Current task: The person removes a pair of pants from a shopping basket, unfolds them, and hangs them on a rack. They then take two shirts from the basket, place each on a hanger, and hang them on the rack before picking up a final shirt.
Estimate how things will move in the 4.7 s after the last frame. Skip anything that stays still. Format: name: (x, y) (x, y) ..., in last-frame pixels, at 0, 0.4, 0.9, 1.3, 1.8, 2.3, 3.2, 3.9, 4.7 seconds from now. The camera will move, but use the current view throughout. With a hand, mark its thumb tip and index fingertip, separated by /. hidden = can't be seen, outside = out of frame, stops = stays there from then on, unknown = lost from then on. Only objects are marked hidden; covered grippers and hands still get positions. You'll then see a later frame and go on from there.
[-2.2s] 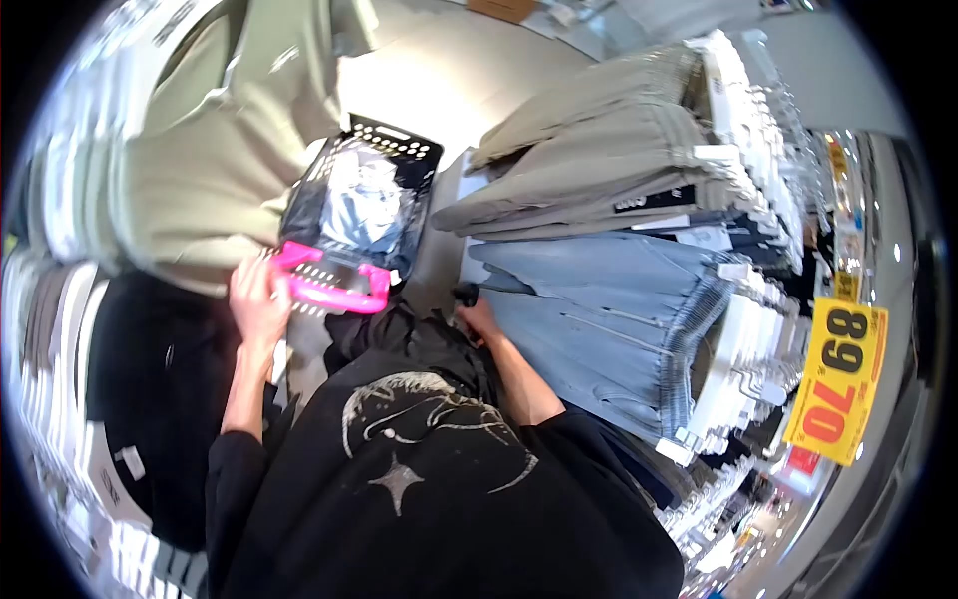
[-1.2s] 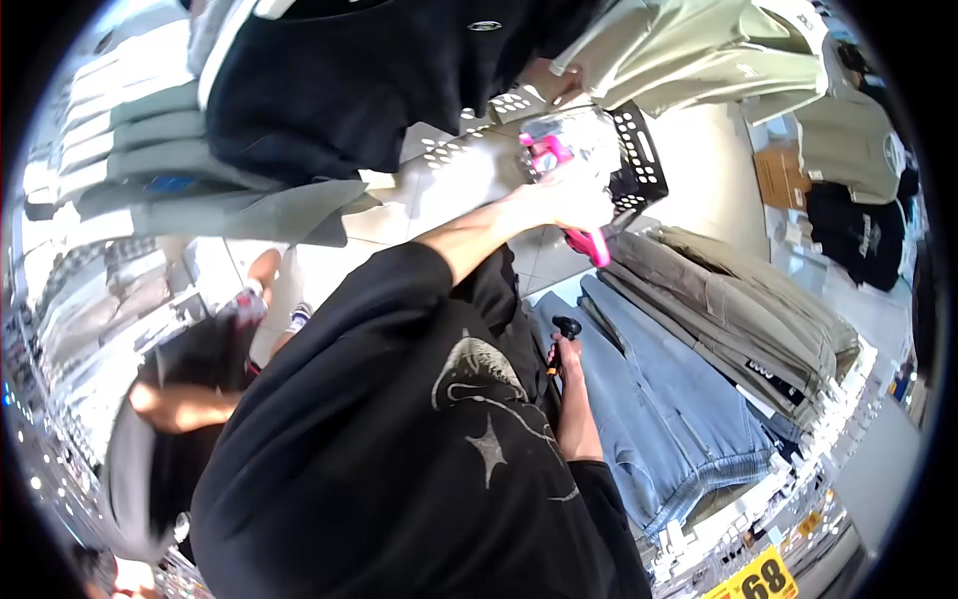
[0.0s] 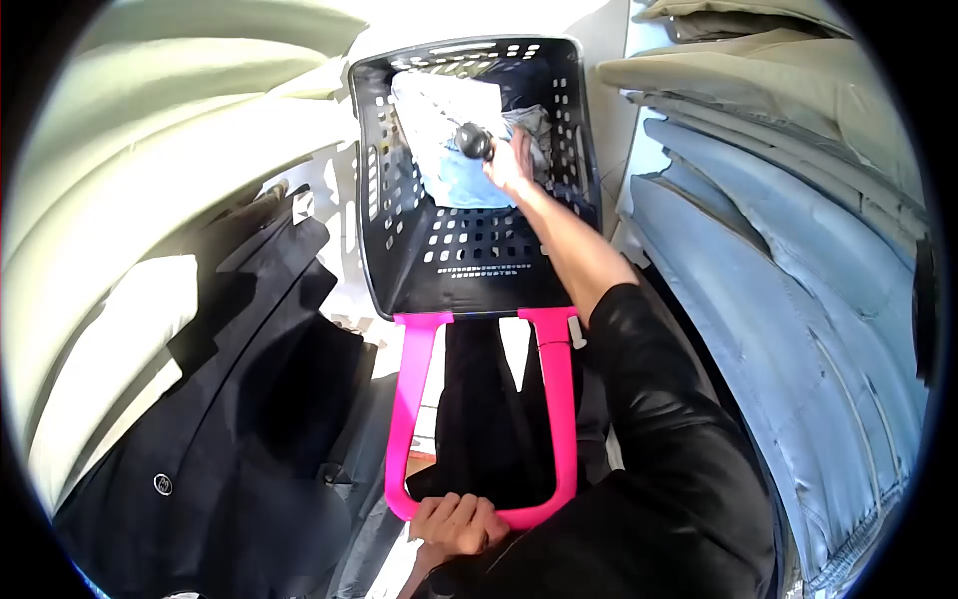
black shopping basket with pink handle: (473, 202) (482, 194) (481, 200) (474, 270) (437, 400) (391, 359) (469, 222) stops
black handheld device with orange tip: (476, 142) (513, 208) (527, 242) stops
light blue drawstring jeans: (457, 168) (457, 168) (457, 168) (461, 198) (493, 249) (431, 517) hidden hidden hidden
left hand: (489, 508)/(482, 511) (486, 508)/(481, 508) (491, 509)/(484, 501) (494, 518)/(487, 527) (508, 527)/(490, 527) (475, 480)/(480, 457) (465, 243)/(522, 248) outside unknown
right hand: (484, 167)/(490, 147) (519, 215)/(528, 189) (473, 154)/(485, 129) (503, 202)/(506, 180) (525, 237)/(524, 197) (632, 422)/(641, 364) unknown

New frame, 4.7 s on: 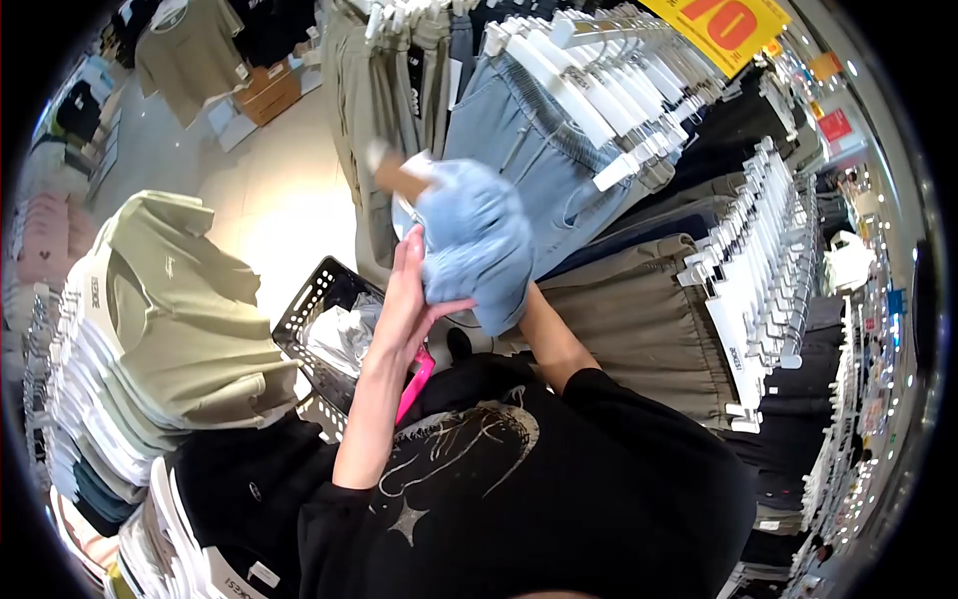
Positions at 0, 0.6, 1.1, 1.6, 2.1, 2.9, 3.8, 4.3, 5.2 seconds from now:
light blue drawstring jeans: (472, 240) (505, 226) (479, 243) (471, 262) (478, 255) (492, 265) (560, 245) (546, 227) (546, 229)
white clip hanger: (557, 93) (557, 93) (557, 93) (557, 93) (557, 93) (557, 93) (557, 93) (558, 96) (535, 98)
left hand: (414, 245)/(431, 235) (494, 196)/(478, 134) (427, 219)/(455, 171) (425, 222)/(444, 205) (399, 243)/(431, 235) (468, 282)/(489, 211) (581, 216)/(582, 190) (578, 182)/(570, 176) (572, 182)/(578, 166)
right hand: (473, 205)/(448, 189) (544, 243)/(547, 212) (561, 222)/(587, 216) (527, 265)/(529, 250) (551, 257)/(554, 226) (526, 243)/(523, 237) (598, 224)/(607, 224) (652, 168)/(664, 174) (631, 156)/(631, 165)

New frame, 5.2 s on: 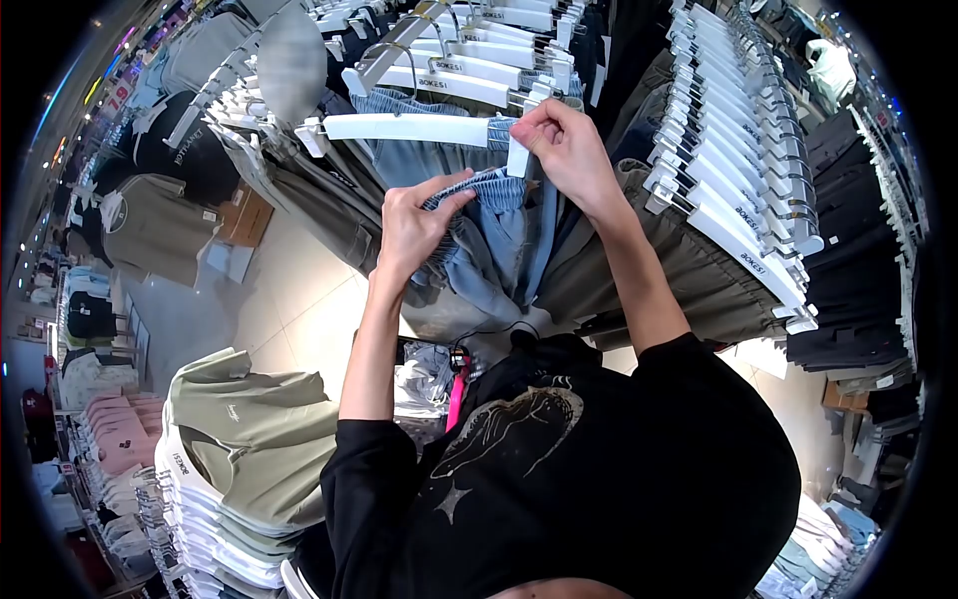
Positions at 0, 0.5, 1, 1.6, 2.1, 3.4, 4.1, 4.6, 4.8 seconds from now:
light blue drawstring jeans: (479, 247) (478, 247) (480, 247) (482, 246) (494, 232) (476, 232) (442, 212) (425, 214) (431, 213)
white clip hanger: (410, 127) (404, 135) (405, 131) (417, 122) (410, 107) (410, 107) (410, 107) (395, 109) (404, 110)
left hand: (473, 191)/(472, 171) (472, 183)/(471, 164) (481, 178)/(472, 162) (488, 166)/(477, 160) (491, 161)/(483, 145) (353, 215)/(352, 214) (320, 168)/(316, 169) (303, 171)/(299, 168) (297, 168)/(294, 168)
right hand: (511, 127)/(521, 133) (506, 130)/(516, 139) (510, 128)/(520, 138) (510, 132)/(524, 129) (532, 179)/(535, 182) (521, 154)/(539, 164) (286, 86)/(301, 27) (253, 110)/(286, 85) (256, 128)/(282, 114)

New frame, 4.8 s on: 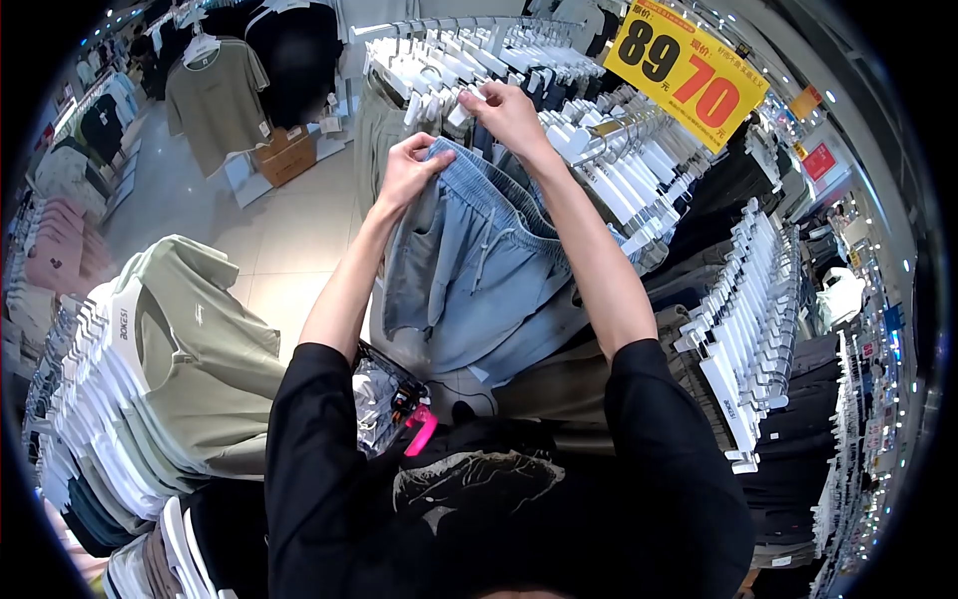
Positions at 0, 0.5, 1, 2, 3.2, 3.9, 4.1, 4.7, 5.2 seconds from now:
black shopping basket with pink handle: (385, 401) (385, 401) (385, 401) (385, 401) (374, 418) (401, 431) (392, 429) (402, 455) (420, 535)
light blue drawstring jeans: (482, 262) (481, 261) (476, 258) (508, 273) stops
white drawstring pants: (374, 400) (374, 400) (374, 400) (374, 400) (374, 400) (374, 400) (374, 400) (389, 434) (449, 446)
left hand: (452, 153)/(446, 151) (448, 146)/(441, 145) (443, 141)/(437, 140) (417, 241)/(417, 228) (395, 459)/(401, 475) (463, 521)/(470, 535) (466, 520)/(475, 528) (474, 521)/(480, 531) (485, 539)/(485, 540)
right hand: (458, 97)/(474, 104) (456, 112)/(470, 125) (460, 110)/(466, 126) (476, 203)/(486, 187) (419, 428)/(438, 434) (422, 433)/(414, 404) (404, 431)/(394, 404) (389, 435)/(391, 428) (474, 460)/(449, 449)

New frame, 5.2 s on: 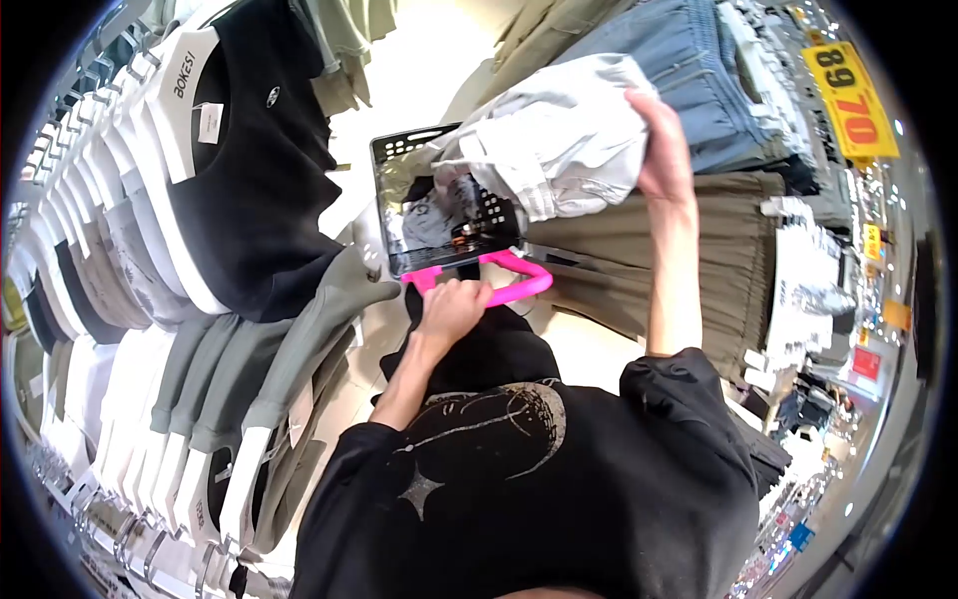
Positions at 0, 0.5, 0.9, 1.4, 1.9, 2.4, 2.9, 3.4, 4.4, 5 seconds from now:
black shopping basket with pink handle: (446, 207) (651, 361) stops
white drawstring pants: (554, 138) (748, 257) (728, 332) (765, 404) (740, 395) (741, 391) (711, 396) (740, 401) (760, 427) (751, 409)
left hand: (489, 286)/(481, 295) (605, 308)/(615, 261) (688, 291)/(690, 247) (734, 354)/(762, 370) (657, 335)/(669, 312) (714, 229)/(736, 196) (619, 261)/(649, 238) (734, 243)/(739, 223) (732, 393)/(735, 383) (739, 369)/(740, 367)
right hand: (632, 93)/(605, 83) (866, 328)/(865, 284) (726, 350)/(721, 327) (728, 358)/(750, 323) (724, 372)/(727, 368) (702, 429)/(717, 416) (730, 417)/(723, 415) (712, 444)/(727, 426) (740, 403)/(731, 398) (777, 388)/(775, 381)

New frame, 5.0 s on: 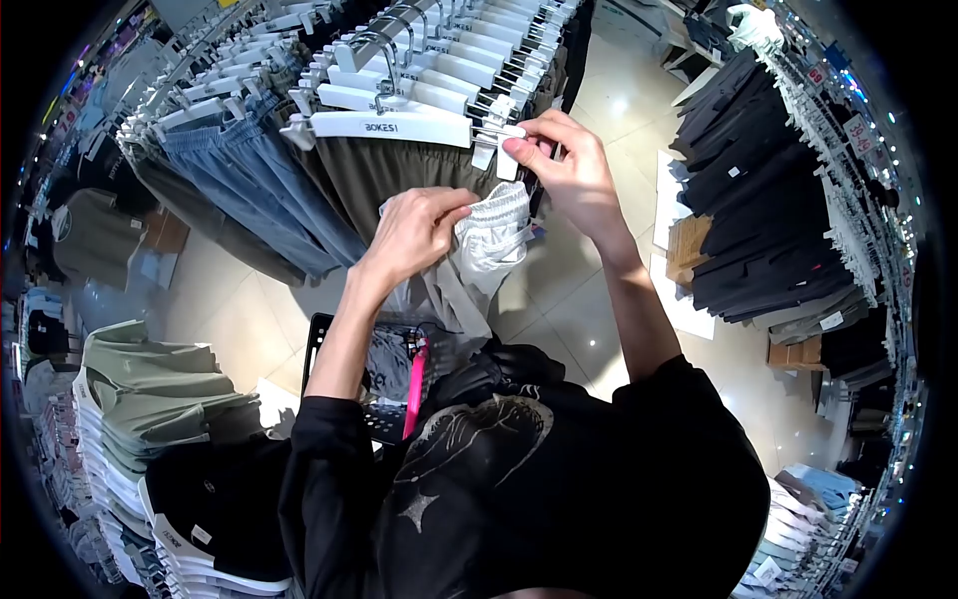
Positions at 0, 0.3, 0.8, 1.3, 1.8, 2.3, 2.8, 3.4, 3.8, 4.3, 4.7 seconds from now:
white drawstring pants: (472, 252) (466, 253) (461, 257) (458, 251) (455, 253) (452, 257) (454, 260) (451, 254) (449, 255) (456, 249) (445, 257)
white BOKESI clip hanger: (389, 127) (387, 137) (380, 139) (377, 141) (379, 139) (380, 139) (378, 142) (378, 142) (377, 143) (385, 130) (381, 127)
left hand: (468, 211)/(474, 201) (459, 205)/(471, 194) (454, 209)/(464, 200) (449, 193)/(450, 184) (484, 195)/(469, 171) (488, 197)/(479, 182) (491, 203)/(487, 191) (490, 191)/(484, 180) (489, 189)/(482, 176) (484, 179)/(479, 168) (475, 177)/(475, 169)
right hand: (507, 146)/(516, 133) (510, 143)/(515, 138) (507, 144)/(509, 144) (512, 144)/(504, 146) (514, 142)/(504, 144) (513, 141)/(507, 142) (515, 143)/(507, 142) (514, 142)/(506, 140) (512, 140)/(503, 140) (507, 155)/(510, 143) (483, 200)/(498, 181)

